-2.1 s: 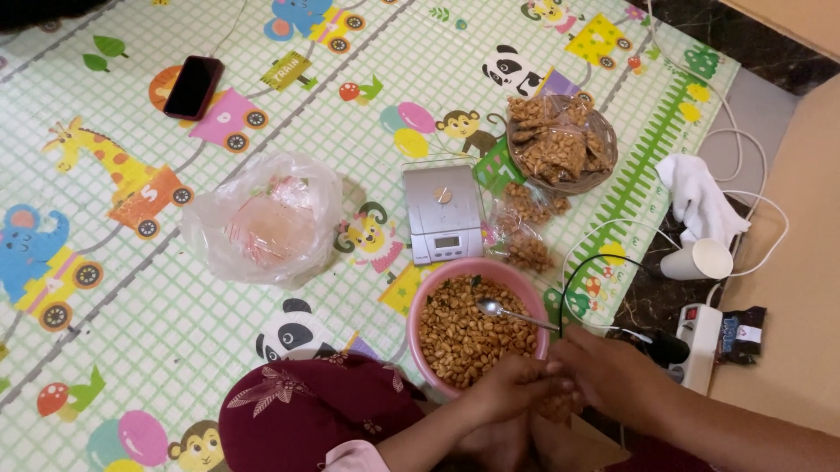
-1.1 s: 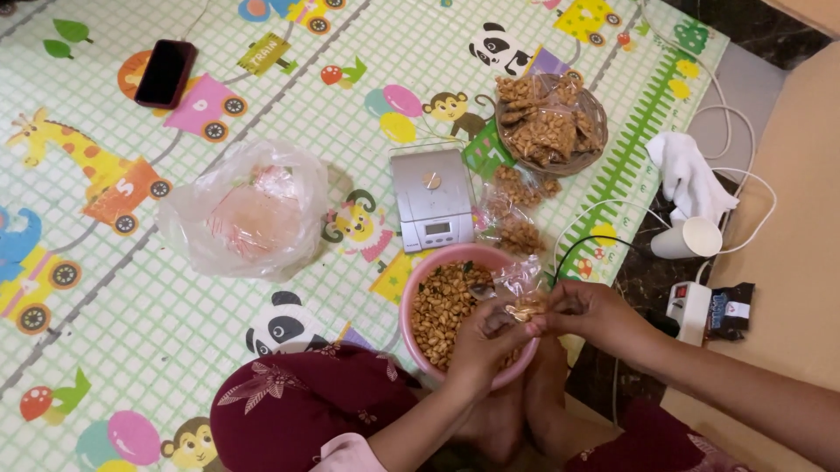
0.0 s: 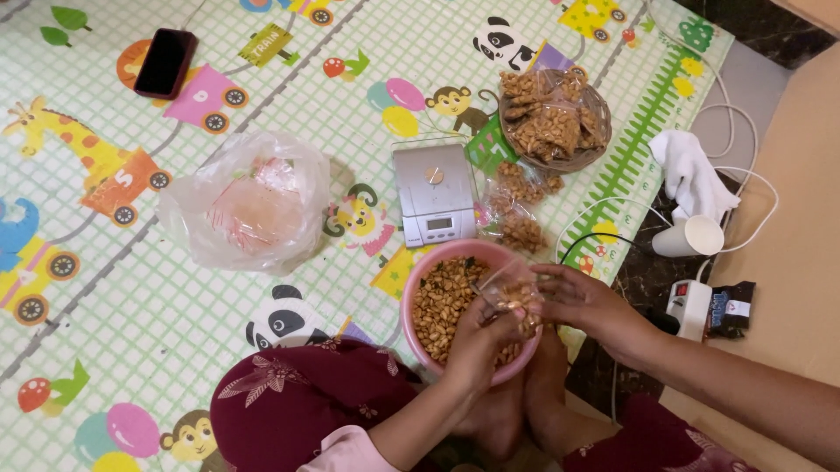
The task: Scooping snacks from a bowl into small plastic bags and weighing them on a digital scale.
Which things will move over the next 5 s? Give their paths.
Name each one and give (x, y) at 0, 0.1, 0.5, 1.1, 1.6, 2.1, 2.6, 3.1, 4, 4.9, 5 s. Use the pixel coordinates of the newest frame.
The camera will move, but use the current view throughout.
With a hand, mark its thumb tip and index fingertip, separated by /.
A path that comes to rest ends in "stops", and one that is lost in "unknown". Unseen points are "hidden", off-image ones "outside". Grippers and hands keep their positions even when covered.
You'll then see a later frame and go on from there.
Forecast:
small clear bag of snacks: (513, 294) (513, 291) (503, 301) (561, 302) (546, 313) (525, 308) (523, 309) (532, 310) (522, 314) (514, 186) (508, 186)
left hand: (519, 317)/(517, 286) (520, 319)/(520, 283) (512, 307)/(510, 287) (464, 288)/(482, 281) (492, 290)/(507, 285) (534, 330)/(522, 300) (528, 323)/(522, 305) (534, 323)/(530, 309) (537, 335)/(516, 299) (469, 273)/(467, 278) (465, 270)/(463, 277)
right hand: (538, 311)/(528, 272) (541, 318)/(529, 306) (538, 319)/(525, 310) (593, 308)/(584, 290) (585, 299)/(569, 292) (547, 300)/(546, 272) (547, 311)/(534, 285) (542, 324)/(533, 282) (529, 325)/(528, 295) (546, 230)/(532, 205) (534, 212)/(524, 205)

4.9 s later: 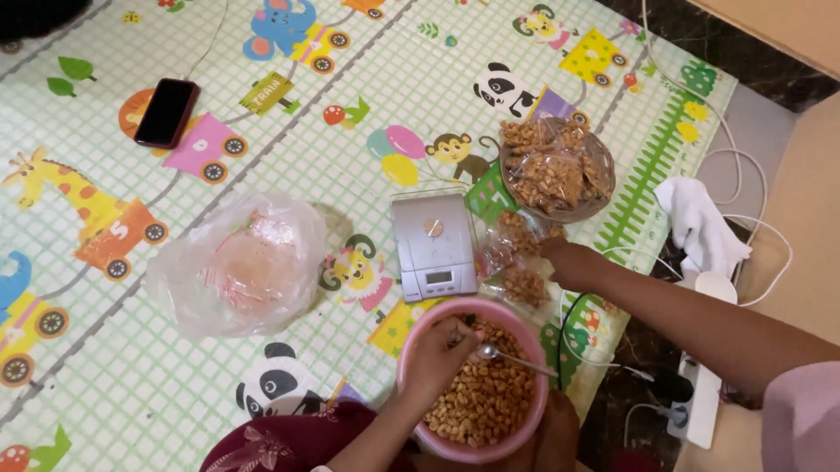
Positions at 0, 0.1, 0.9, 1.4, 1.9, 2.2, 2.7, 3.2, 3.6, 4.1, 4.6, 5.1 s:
small clear bag of snacks: hidden hidden (505, 246) (473, 321) (475, 325) (479, 326) (479, 342) (462, 342) (462, 334) (459, 323) (431, 247) (443, 244)
left hand: (478, 339)/(476, 344) (474, 334)/(472, 341) (469, 335)/(474, 327) (476, 321)/(472, 327) (468, 334)/(475, 329) (473, 335)/(478, 331) (480, 349)/(485, 345) (465, 348)/(465, 362) (460, 340)/(453, 350) (481, 340)/(456, 300) (456, 324)/(420, 285) (444, 320)/(422, 287)
right hand: (556, 280)/(541, 254) (544, 263)/(532, 254) (519, 242)/(512, 230) (482, 336)/(486, 328) (471, 355)/(485, 335) (482, 349)/(486, 328) (496, 345)/(489, 356) (482, 342)/(482, 337) (479, 328)/(467, 306) (479, 326)/(469, 337) (457, 261)/(460, 258) (471, 263)/(469, 268)

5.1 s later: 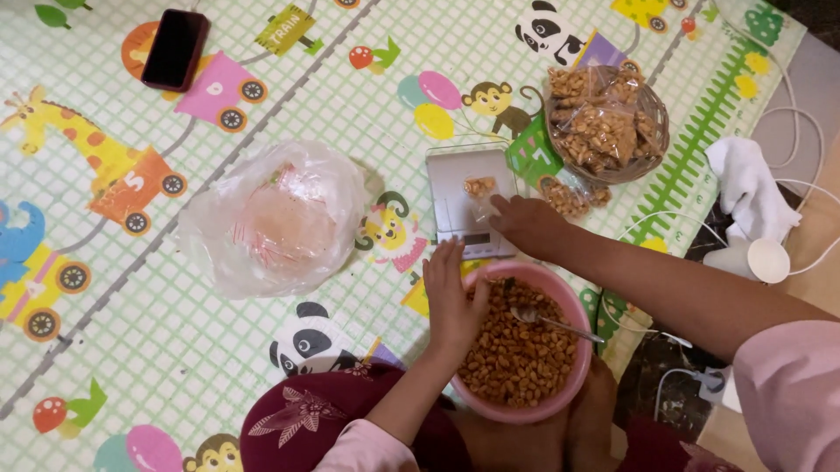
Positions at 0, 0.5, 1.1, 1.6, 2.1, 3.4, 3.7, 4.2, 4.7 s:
small clear bag of snacks: (482, 195) (483, 202) (469, 182) (469, 182) (469, 182) (511, 290) (475, 277) (460, 267) (461, 268)
metal spoon: (549, 323) (549, 323) (549, 323) (549, 323) (549, 323) (549, 323) (542, 320) (530, 296) (514, 299)
left hand: (484, 277)/(463, 242) (483, 278)/(468, 249) (485, 278)/(474, 253) (482, 276)/(472, 256) (483, 271)/(481, 298) (528, 301)/(509, 270) (491, 280)/(471, 251) (485, 270)/(453, 243) (490, 273)/(457, 245)
right hand: (508, 216)/(506, 221) (518, 233)/(514, 233) (502, 219)/(504, 222) (532, 249)/(531, 243) (506, 242)/(489, 222) (523, 308)/(510, 304) (548, 299)/(542, 289) (555, 315)/(554, 309) (534, 315)/(521, 305)

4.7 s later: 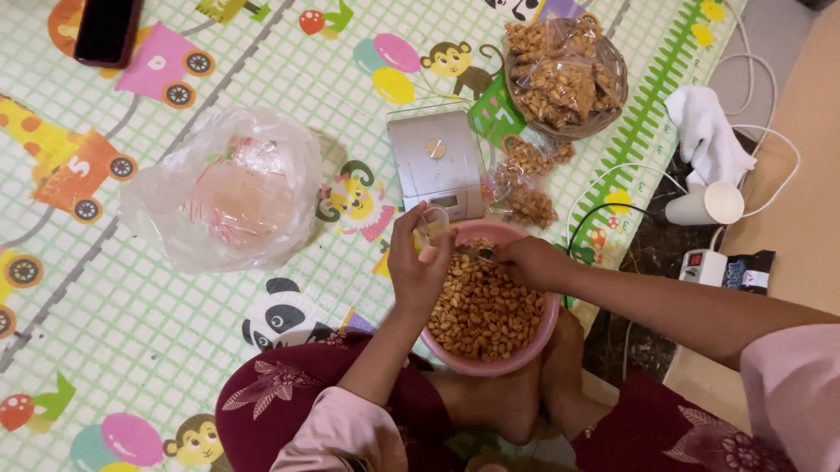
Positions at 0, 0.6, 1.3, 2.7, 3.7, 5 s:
small clear bag of snacks: (430, 228) (462, 243) (489, 257) (497, 259) (473, 225) (459, 144)
metal spoon: (486, 257) (506, 250) (551, 247) (551, 249) (581, 283) (551, 306)
left hand: (458, 229)/(423, 203) (478, 246)/(455, 209) (500, 268)/(486, 228) (507, 269)/(494, 232) (488, 233)/(469, 201) (363, 210)/(345, 194)
right hand: (508, 273)/(495, 265) (533, 251)/(516, 247) (578, 242)/(570, 233) (575, 241)/(570, 239) (614, 307)/(591, 272) (551, 311)/(543, 320)

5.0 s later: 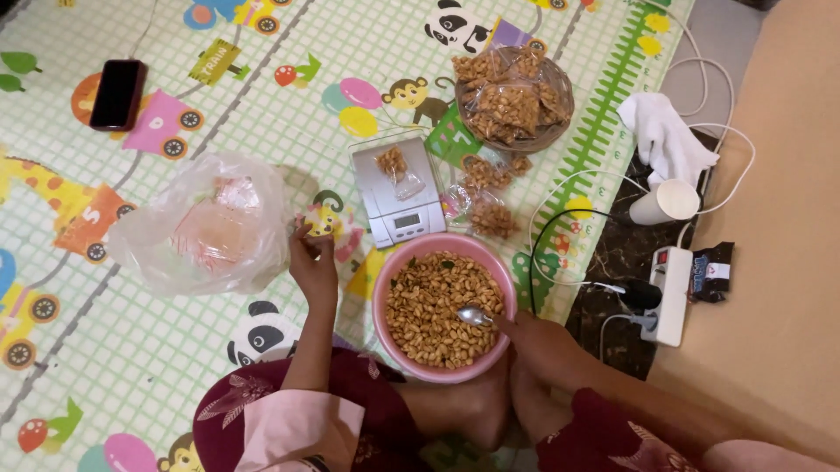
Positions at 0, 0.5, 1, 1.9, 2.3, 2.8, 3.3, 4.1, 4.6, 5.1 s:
small clear bag of snacks: (396, 170) (396, 170) (396, 170) (396, 170) (396, 170) (396, 170) (398, 184) (401, 205) (453, 245) (457, 251)
metal spoon: (487, 317) (483, 326) (499, 285) (478, 304) (470, 302) (476, 295) (479, 292) (490, 268) (500, 249) (491, 252)
left hand: (328, 239)/(309, 226) (344, 244)/(343, 230) (350, 248)/(350, 234) (360, 242)/(362, 231) (367, 246)/(369, 233) (362, 238)/(365, 222) (380, 199)/(412, 187) (406, 222)/(400, 194) (462, 259)/(448, 230) (468, 263)/(453, 235)
right hand: (503, 323)/(503, 332) (520, 356)/(491, 330) (521, 293)/(520, 286) (509, 307)/(501, 305) (496, 307)/(486, 305) (504, 294)/(497, 293) (505, 289)/(498, 291) (519, 270)/(510, 270) (542, 253)/(528, 252) (525, 269)/(511, 250)

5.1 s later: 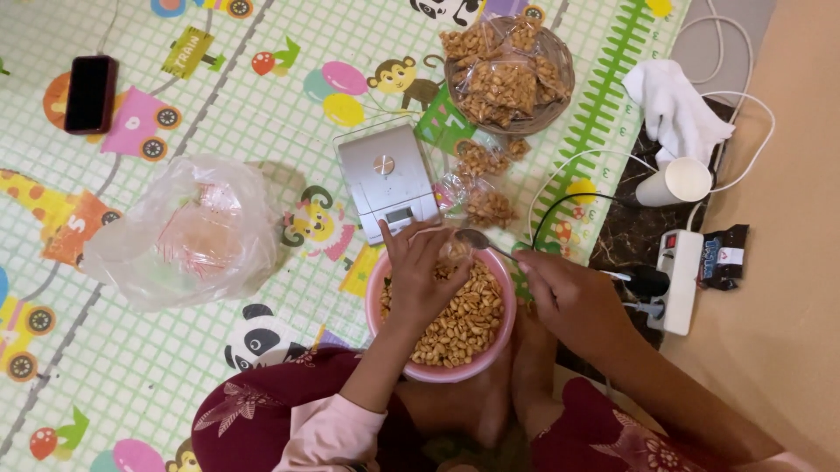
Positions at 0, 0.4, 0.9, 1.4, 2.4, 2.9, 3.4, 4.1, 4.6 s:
small clear bag of snacks: (451, 252) (431, 232) (385, 164) (388, 162) (387, 171) (387, 171) (387, 171) (395, 174) (402, 177)
metal spoon: (492, 248) (504, 230) (490, 275) (498, 293) (501, 289) (497, 296) (506, 282) (505, 282) (515, 268)
pink bowl of snacks: (441, 304) (441, 304) (441, 304) (441, 304) (441, 304) (460, 311) stops
left hand: (470, 256)/(453, 228) (445, 238)/(432, 211) (383, 174)/(395, 161) (380, 207)/(400, 170) (378, 249)/(381, 246) (384, 272)/(397, 273) (386, 273)/(391, 261) (382, 191)/(413, 185) (408, 200)/(403, 165)
right hand: (530, 266)/(515, 245) (547, 250)/(532, 231) (521, 280)/(507, 270) (519, 300)/(515, 292) (533, 289)/(529, 284) (524, 299)/(514, 298) (540, 275)/(532, 276) (541, 274)/(530, 276) (551, 260)/(539, 262)

